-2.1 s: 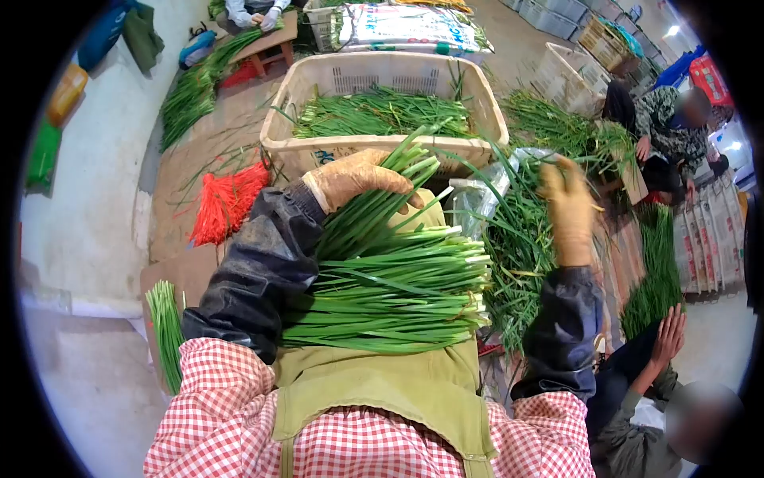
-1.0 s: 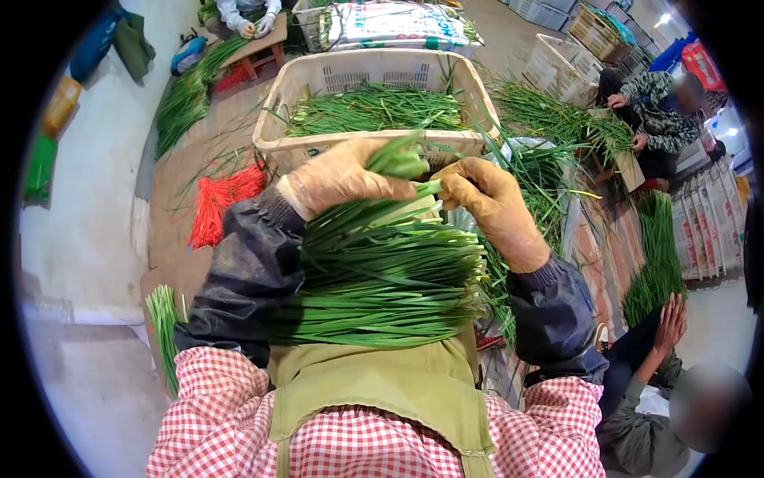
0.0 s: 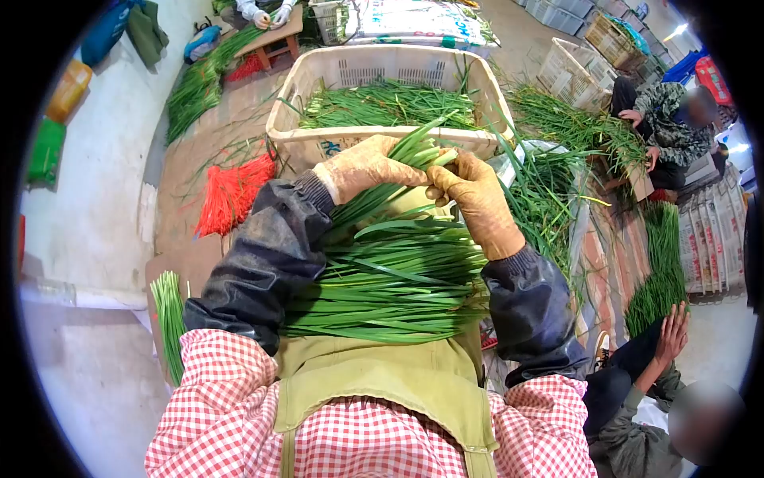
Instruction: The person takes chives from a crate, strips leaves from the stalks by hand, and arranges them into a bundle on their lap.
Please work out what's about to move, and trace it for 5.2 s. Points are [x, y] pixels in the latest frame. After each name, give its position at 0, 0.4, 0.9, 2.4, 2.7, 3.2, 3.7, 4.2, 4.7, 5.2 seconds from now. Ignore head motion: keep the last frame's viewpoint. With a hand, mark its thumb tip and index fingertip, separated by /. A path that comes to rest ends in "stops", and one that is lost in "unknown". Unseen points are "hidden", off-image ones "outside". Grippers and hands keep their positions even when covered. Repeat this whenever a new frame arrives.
bunch of green chives: [380, 191] [371, 126] [362, 129] [388, 188] [362, 185] [328, 132] [369, 184] [354, 183] [374, 188] [395, 202]
left hand: [422, 182]/[433, 162] [382, 141]/[373, 125] [362, 152]/[362, 125] [433, 193]/[437, 183] [409, 163]/[412, 150] [416, 106]/[427, 72] [422, 173]/[417, 163] [409, 163]/[404, 163] [431, 173]/[430, 163] [442, 195]/[453, 181]
right hand: [433, 168]/[429, 163] [566, 160]/[560, 137] [502, 172]/[510, 162] [460, 165]/[458, 161] [453, 210]/[451, 203] [490, 162]/[491, 147] [467, 196]/[464, 199] [477, 221]/[481, 216] [460, 215]/[462, 208] [484, 239]/[483, 221]

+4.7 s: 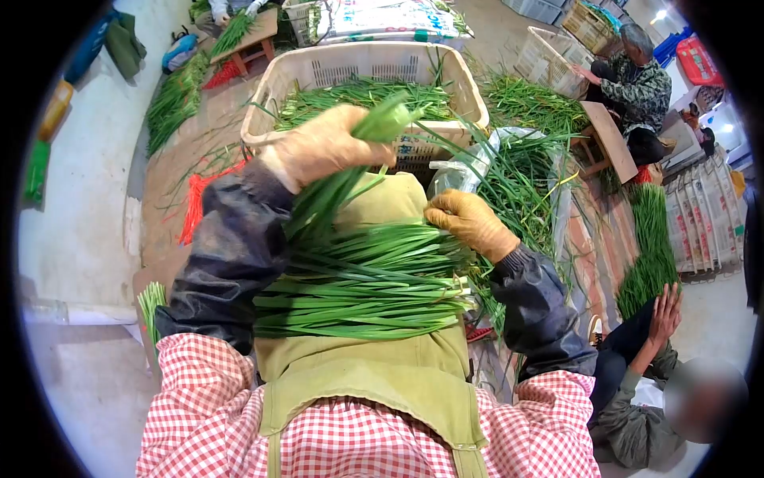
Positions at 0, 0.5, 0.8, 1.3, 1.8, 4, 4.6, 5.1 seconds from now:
bunch of green chives: [337, 182] [361, 194] [367, 208] [370, 224] [394, 222] [245, 70] [341, 168] [375, 195]
left hand: [392, 162]/[392, 153] [407, 183]/[419, 169] [418, 197]/[430, 197] [424, 221]/[438, 203] [448, 216]/[450, 200] unknown
right hand: [431, 204]/[434, 198] [457, 227]/[455, 209] [466, 259]/[464, 250] [465, 232]/[466, 221] [473, 233]/[473, 218] [410, 303]/[380, 280] [487, 228]/[485, 220] [534, 105]/[509, 88]

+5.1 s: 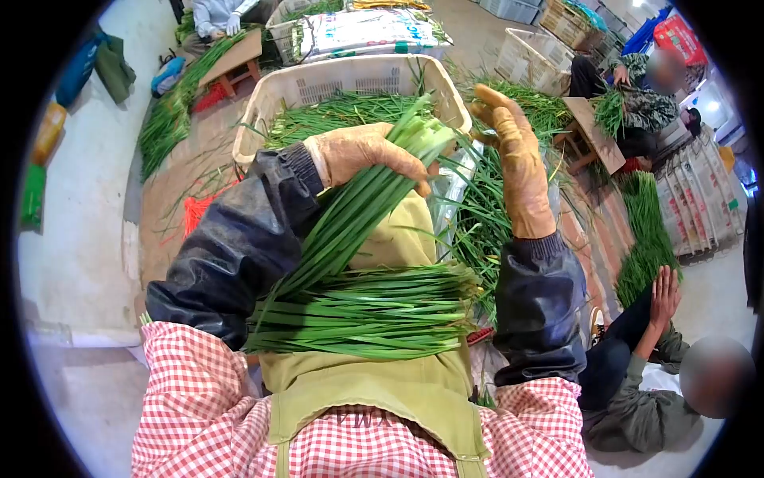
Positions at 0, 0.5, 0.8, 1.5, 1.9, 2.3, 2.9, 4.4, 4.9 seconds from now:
bunch of green chives: [361, 203] [348, 194] [328, 183] [369, 229] [377, 224] [377, 225] [368, 209] stops
left hand: [425, 175]/[439, 167] [417, 143]/[428, 140] [390, 133]/[417, 109] [382, 245]/[397, 240] [397, 237]/[403, 229] [391, 246]/[397, 233] [382, 225]/[389, 218] [377, 213]/[392, 200] [380, 226]/[396, 204]
right hand: [504, 103]/[481, 90] [480, 91]/[447, 77] [341, 146]/[329, 126] [477, 271]/[483, 255] [453, 241]/[454, 234] [456, 256]/[454, 256] [455, 241]/[455, 235] [368, 282]/[374, 279] [457, 176]/[448, 188]

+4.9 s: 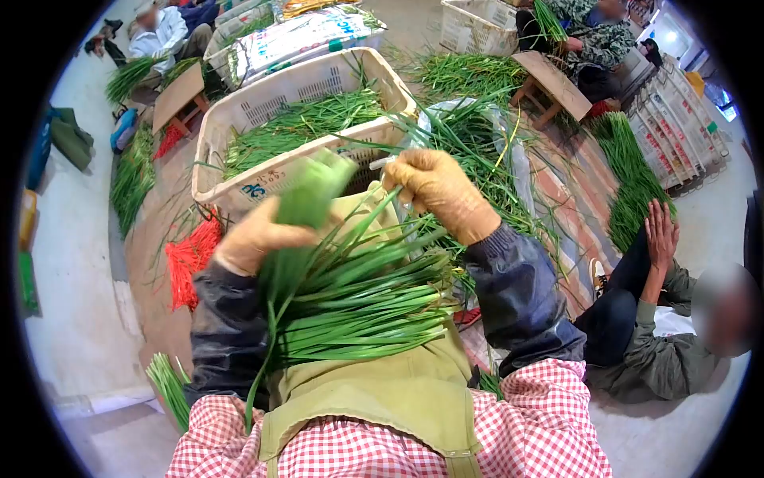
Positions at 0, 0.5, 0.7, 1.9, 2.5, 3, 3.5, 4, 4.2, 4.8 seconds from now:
bunch of green chives: [298, 221] [299, 212] [324, 205] [348, 218] [324, 205] [309, 206] [342, 221] [314, 212] [290, 203] [317, 206]
left hand: [314, 239]/[332, 210] [308, 200]/[336, 177] [339, 205]/[362, 181] [348, 216]/[381, 196] [315, 199]/[352, 185] [296, 204]/[341, 190] [330, 227]/[366, 209] [301, 199]/[350, 176] [270, 190]/[321, 172] [301, 200]/[352, 183]
right hand: [387, 165]/[383, 180] [444, 171]/[455, 186] [416, 213]/[419, 230] [447, 205]/[443, 213] [491, 181]/[495, 174] [432, 212]/[432, 212] [441, 160]/[423, 163] [469, 168]/[458, 175] [484, 208]/[486, 202] [442, 198]/[439, 205]

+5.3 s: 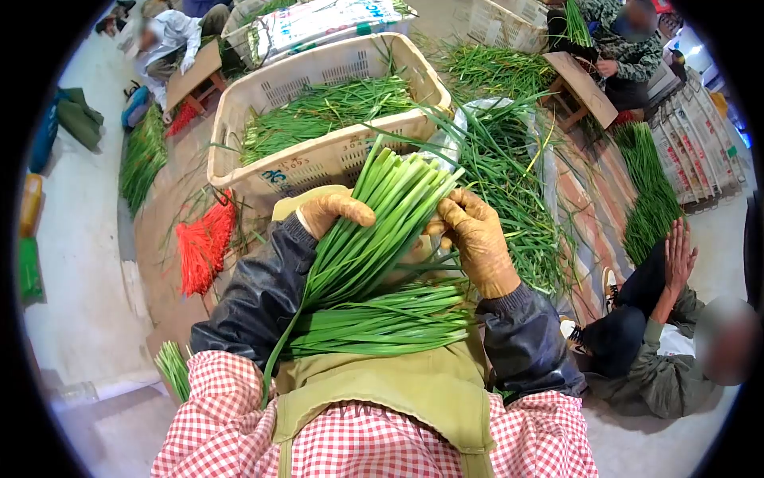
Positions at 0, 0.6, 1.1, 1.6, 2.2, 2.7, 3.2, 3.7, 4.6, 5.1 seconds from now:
bunch of green chives: [376, 227] [361, 229] [348, 228] [342, 221] [338, 229] [353, 243] outside [287, 132] [316, 48] [348, 119]
left hand: [366, 216]/[402, 206] [362, 213]/[414, 211] [353, 184]/[398, 190] [345, 181]/[394, 180] [343, 191]/[392, 185] [372, 203]/[411, 206] [323, 277]/[344, 216] [234, 203]/[263, 200] [256, 97]/[321, 86] [335, 135]/[370, 138]
right hand: [444, 200]/[435, 202] [502, 142]/[478, 145] [398, 235]/[411, 198] [372, 384]/[359, 365] [424, 123]/[396, 105] [397, 142]/[380, 128] unknown

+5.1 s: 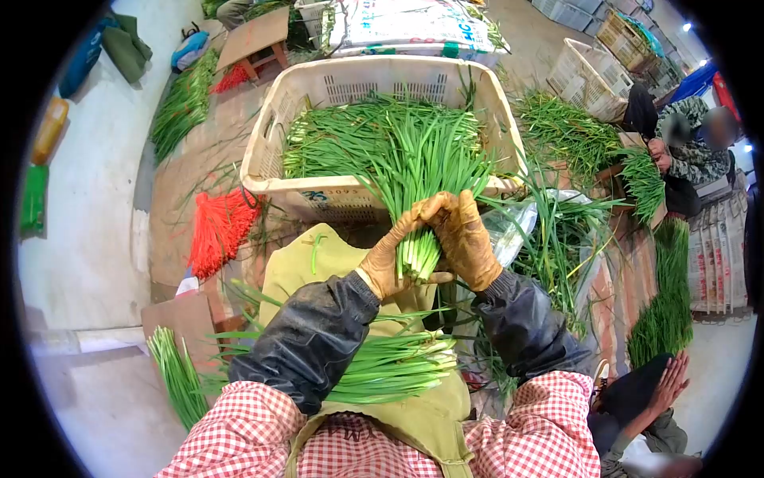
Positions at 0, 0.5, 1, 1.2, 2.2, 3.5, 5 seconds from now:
bunch of green chives: [424, 191] [417, 201] [417, 197] [415, 201] [526, 290] [441, 452] [126, 392]
left hand: [403, 207]/[438, 213] [407, 230]/[433, 232] [410, 228]/[439, 230] [425, 242]/[441, 239] [393, 282]/[452, 222] [423, 347]/[494, 372] [137, 403]/[121, 392]
right hand: [468, 192]/[431, 215] [429, 237]/[435, 228] [434, 197]/[439, 194] [433, 197]/[434, 201] [587, 282]/[589, 276] [530, 438]/[355, 416] [256, 396]/[243, 355]

